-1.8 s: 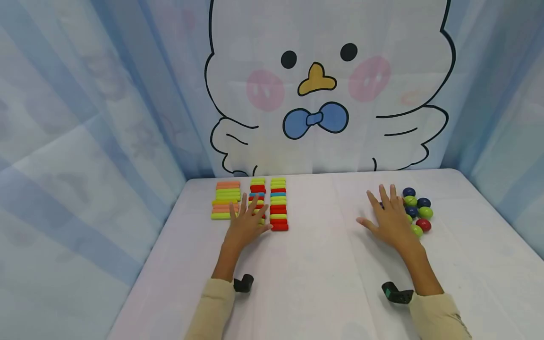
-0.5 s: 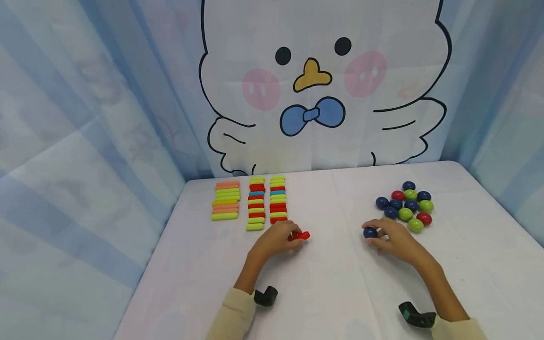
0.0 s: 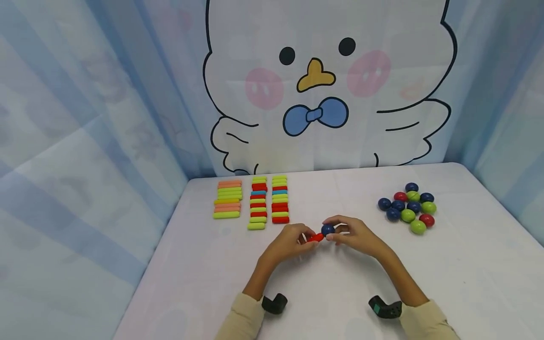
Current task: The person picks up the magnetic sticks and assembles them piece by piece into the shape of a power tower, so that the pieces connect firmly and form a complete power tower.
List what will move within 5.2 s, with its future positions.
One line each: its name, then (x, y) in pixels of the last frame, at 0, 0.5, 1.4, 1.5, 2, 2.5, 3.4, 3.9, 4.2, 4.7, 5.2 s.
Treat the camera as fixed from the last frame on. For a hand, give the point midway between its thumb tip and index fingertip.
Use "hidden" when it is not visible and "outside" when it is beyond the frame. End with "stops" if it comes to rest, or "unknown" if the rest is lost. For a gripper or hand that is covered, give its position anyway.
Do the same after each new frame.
short red magnetic stick: (315, 238) (316, 247) (311, 231) (312, 230) (314, 225) (313, 224) (319, 230) stops
dark blue magnetic ball: (328, 230) (322, 230) (295, 228) (295, 228) (296, 225) (295, 224) (304, 228) stops
dark blue magnetic ball: (394, 214) (394, 214) (380, 217) (374, 219) (336, 219) (329, 223) (336, 230) stops
short red magnetic stick: (280, 220) (280, 220) (280, 220) (280, 220) (280, 220) (280, 220) (282, 220) (285, 229) (297, 239) (309, 240) (310, 243)
left hand: (318, 241) (321, 236) (309, 227) (309, 227) (309, 222) (308, 221) (284, 220) (289, 232) (299, 240) (310, 238) (307, 233)
right hand: (327, 230) (324, 228) (377, 215) (370, 218) (333, 217) (326, 220) (327, 230) stops

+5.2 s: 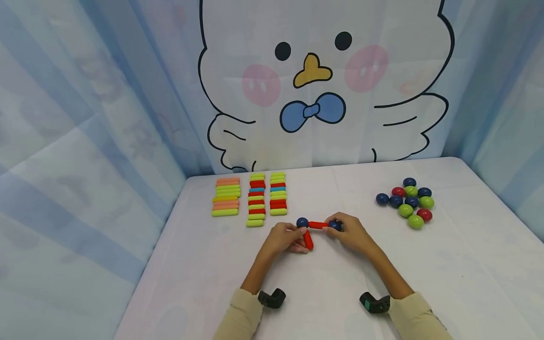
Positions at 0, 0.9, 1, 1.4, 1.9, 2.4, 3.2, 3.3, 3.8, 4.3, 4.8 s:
short red magnetic stick: (318, 225) (321, 225) (321, 226) (319, 225) (319, 226) (317, 228) (307, 238) (307, 236) (305, 245) (302, 258) (301, 259)
dark blue magnetic ball: (303, 223) (306, 223) (306, 223) (303, 221) (302, 222) (300, 230) (304, 253) (304, 253) (303, 262) (304, 272) (309, 273)
dark blue magnetic ball: (335, 226) (337, 228) (337, 229) (335, 229) (334, 229) (331, 226) (309, 222) (309, 222) (307, 231) (302, 240) (295, 239)
short red magnetic stick: (308, 240) (310, 238) (309, 239) (310, 240) (310, 242) (310, 244) (320, 249) (321, 248) (320, 260) (319, 263) (318, 259)
short lime green magnetic stick: (255, 223) (260, 228) (273, 229) (318, 234) (325, 242) (328, 242) (322, 232) (322, 232) (322, 242) (315, 245) (308, 243)
dark blue magnetic ball: (382, 199) (382, 199) (382, 199) (382, 199) (382, 199) (382, 199) (382, 199) (382, 199) (385, 200) (386, 200) (370, 206)
left hand: (305, 230) (265, 229) (278, 231) (319, 237) (323, 235) (310, 232) (315, 243) (315, 248) (314, 247) (313, 244) (306, 244)
right hand: (327, 226) (333, 228) (335, 228) (333, 228) (332, 228) (335, 221) (370, 202) (371, 203) (372, 203) (373, 202) (369, 203)

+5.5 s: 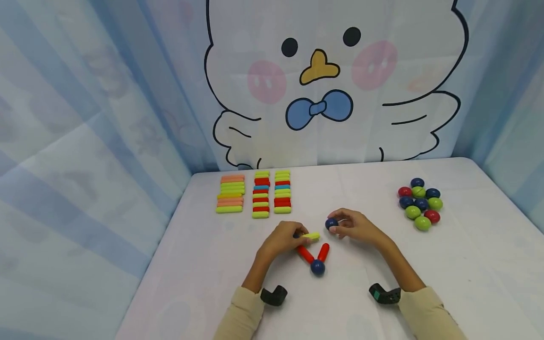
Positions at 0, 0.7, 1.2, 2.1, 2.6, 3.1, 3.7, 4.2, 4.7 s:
short red magnetic stick: (306, 254) (306, 249) (309, 249) (315, 244) stops
dark blue magnetic ball: (318, 267) (321, 259) (326, 254) (332, 244) stops
short red magnetic stick: (323, 252) (322, 244) (320, 237) (322, 231) stops
dark blue magnetic ball: (332, 224) (318, 224) (314, 221) stops
short lime green magnetic stick: (261, 214) (261, 214) (261, 214) (261, 214) (261, 215) (264, 222) (283, 216) (308, 208) (315, 208)
left hand: (310, 238) (307, 234) (306, 233) (288, 221) (263, 217) (268, 223) (287, 221) (311, 210) (317, 210)
right hand: (331, 223) (328, 241) (322, 238) (323, 230) (323, 236) (324, 237) (328, 242) stops

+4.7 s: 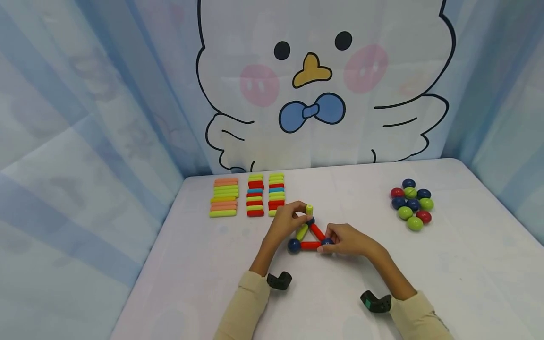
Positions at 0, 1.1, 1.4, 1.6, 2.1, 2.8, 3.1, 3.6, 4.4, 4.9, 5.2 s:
short red magnetic stick: (311, 246) (312, 239) (314, 233) (314, 229) (313, 230) stops
dark blue magnetic ball: (327, 244) (329, 238) (331, 233) (331, 232) (327, 234) (322, 239) stops
dark blue magnetic ball: (294, 246) (296, 239) (298, 231) (299, 225) (299, 223) stops
short red magnetic stick: (317, 232) (319, 227) (322, 221) stops
short lime green magnetic stick: (302, 232) (303, 226) (307, 220) (310, 216) stops
dark blue magnetic ball: (310, 221) (310, 215) (316, 210) (320, 207) (323, 209) stops
short lime green magnetic stick: (309, 211) (311, 206) (316, 201) (321, 199) (325, 199) stops
short lime green magnetic stick: (273, 212) (280, 216) (288, 216) (295, 212) stops
short red magnetic stick: (255, 213) (255, 213) (255, 213) (255, 213) (255, 213) (255, 213) (258, 213) (261, 218) (321, 226) stops
left hand: (312, 212) (283, 219) (291, 216) (297, 214) (300, 212) (267, 208) (260, 213) (265, 221) (323, 227) (323, 228) (296, 210)
right hand: (323, 245) (324, 239) (326, 234) (327, 233) (325, 237) (323, 235) (322, 235) (322, 234) (323, 236) (323, 235) (333, 230)

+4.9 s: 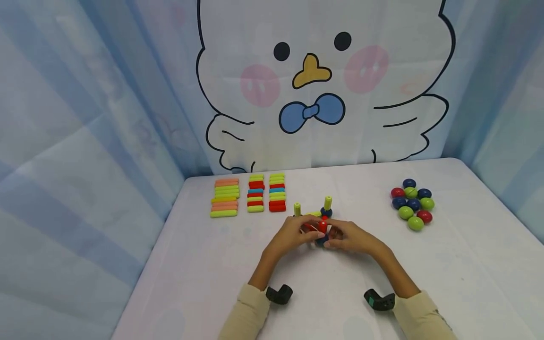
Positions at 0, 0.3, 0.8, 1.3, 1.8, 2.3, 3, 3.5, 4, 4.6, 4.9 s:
short red magnetic stick: (310, 228) (310, 228) (310, 228) (312, 230) (317, 238) (317, 240) (318, 240) (321, 243) (321, 245) (326, 251) (326, 252)
dark blue magnetic ball: (321, 241) (321, 241) (321, 241) (326, 239) (334, 242) (334, 243) (335, 244) (337, 240) stops
dark blue magnetic ball: (298, 221) (298, 221) (298, 221) (299, 223) (302, 235) (302, 237) (303, 238) (305, 246) (306, 250) (313, 262) (314, 263)
short red magnetic stick: (324, 221) (324, 221) (324, 221) (325, 224) (325, 227) (326, 227) (325, 228) (325, 229) (324, 230) (323, 236) (322, 237)
short lime green magnetic stick: (314, 214) (314, 214) (314, 214) (313, 216) (311, 224) (312, 225) (312, 225) (309, 230) (309, 231) (309, 241) (309, 243)
dark blue magnetic ball: (326, 212) (326, 212) (326, 212) (326, 212) (320, 215) (319, 216) (319, 216) (313, 219) (311, 221) (308, 230) (307, 230)
short lime green magnetic stick: (328, 203) (328, 203) (328, 203) (328, 203) (321, 205) (321, 207) (321, 207) (312, 210) (311, 212) (307, 220) (306, 223)
short lime green magnetic stick: (298, 209) (298, 209) (298, 209) (298, 212) (300, 225) (300, 228) (300, 228) (304, 237) (305, 240) (312, 251) (312, 254)
short red magnetic stick: (323, 226) (323, 227) (323, 227) (326, 227) (335, 231) stops
lime green magnetic ball: (416, 224) (415, 223) (415, 223) (414, 222) (397, 225) (337, 198) (321, 196) (313, 198) (311, 200) (306, 209) (305, 211)
lime green magnetic ball: (405, 212) (405, 212) (405, 212) (405, 212) (405, 212) (405, 212) (405, 212) (398, 215) (392, 217) (352, 214) (344, 216)
left hand: (323, 228) (296, 210) (299, 218) (302, 220) (304, 233) (305, 236) (306, 237) (306, 243) (305, 217) (312, 227) (312, 229)
right hand: (323, 235) (333, 230) (398, 203) (413, 221) (392, 225) (338, 198) (331, 194) (394, 200) (389, 214) (349, 214) (344, 217)

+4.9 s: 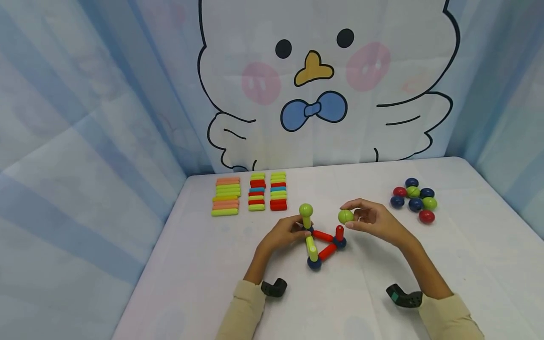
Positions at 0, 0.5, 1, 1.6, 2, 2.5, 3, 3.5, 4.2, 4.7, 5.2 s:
short red magnetic stick: (327, 251) (328, 251) (334, 250) (329, 231) (329, 230) (326, 226) (327, 226) (326, 227) (326, 234) stops
dark blue magnetic ball: (340, 242) (340, 242) (338, 238) (322, 218) (322, 218) (317, 215) (317, 215) (317, 215) (321, 221) stops
dark blue magnetic ball: (314, 263) (316, 264) (328, 268) (338, 246) (338, 245) (338, 240) (338, 239) (337, 240) (334, 250) stops
short red magnetic stick: (323, 236) (323, 236) (321, 238) (314, 229) (314, 227) (312, 225) (312, 226) (311, 227) stops
short lime green magnetic stick: (309, 242) (309, 244) (317, 254) (322, 243) (320, 242) (321, 241) (321, 239) (320, 240) (316, 245) stops
dark blue magnetic ball: (308, 230) (308, 231) (306, 238) (305, 240) (305, 240) (305, 240) (305, 241) (303, 241) stops
short lime green magnetic stick: (307, 222) (306, 223) (304, 232) (303, 234) (303, 233) (303, 234) (303, 233) (302, 233) stops
short lime green magnetic stick: (313, 253) (315, 254) (328, 259) (338, 237) (338, 237) (338, 230) (339, 232) (338, 232) (334, 243) stops
short red magnetic stick: (339, 232) (339, 234) (338, 230) (321, 212) (321, 211) (316, 208) (316, 209) (317, 209) (322, 214) stops
lime green magnetic ball: (306, 211) (305, 212) (302, 220) (300, 222) (300, 222) (300, 223) (301, 223) (299, 222) stops
lime green magnetic ball: (345, 216) (340, 222) (339, 220) (321, 201) (321, 201) (316, 198) (316, 198) (317, 198) (321, 204) stops
dark blue magnetic ball: (397, 201) (397, 201) (391, 205) (385, 208) (367, 212) (343, 214) (341, 220) (340, 221) (336, 231) stops
long lime green magnetic stick: (224, 212) (224, 212) (224, 212) (224, 212) (224, 212) (224, 212) (224, 212) (224, 212) (225, 215) (230, 218) (280, 208)
left hand: (313, 228) (313, 230) (312, 240) (310, 239) (311, 240) (309, 240) (305, 239) (232, 211) (225, 218) (229, 221) (279, 215)
right hand: (345, 217) (341, 222) (370, 202) (380, 208) (362, 211) (342, 215) (338, 227) (338, 238) (339, 228) (320, 215) (319, 219)

